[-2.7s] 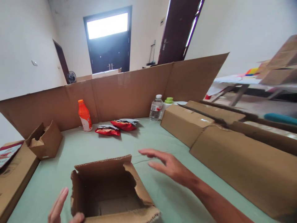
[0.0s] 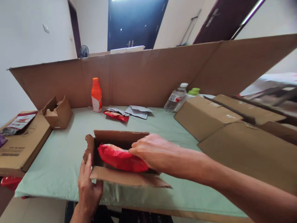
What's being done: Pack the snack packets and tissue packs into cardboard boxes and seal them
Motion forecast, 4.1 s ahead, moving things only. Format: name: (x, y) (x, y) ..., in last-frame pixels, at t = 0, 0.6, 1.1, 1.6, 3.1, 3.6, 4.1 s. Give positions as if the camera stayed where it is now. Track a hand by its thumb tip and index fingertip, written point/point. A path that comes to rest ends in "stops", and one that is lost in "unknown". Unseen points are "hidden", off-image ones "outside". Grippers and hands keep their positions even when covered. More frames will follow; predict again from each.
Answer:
small open cardboard box: (123, 162) (130, 152) (129, 152) (128, 160) hidden (127, 158) (129, 160)
red snack packet: hidden (137, 154) (143, 158) (137, 162) hidden (134, 161) (131, 165)
white pouch with brown squares: hidden (182, 159) (163, 140) (197, 112) hidden (123, 155) (118, 158)
white pouch with brown squares: (141, 109) (141, 109) (141, 109) (141, 109) (139, 107) (155, 130) (121, 147)
flat white pouch: (136, 113) (136, 113) (136, 113) (136, 113) (134, 111) (158, 147) (158, 147)
left hand: (95, 170)/(90, 154) (115, 175)/(126, 158) (116, 167)/(125, 166) (116, 177)/(127, 169) unknown

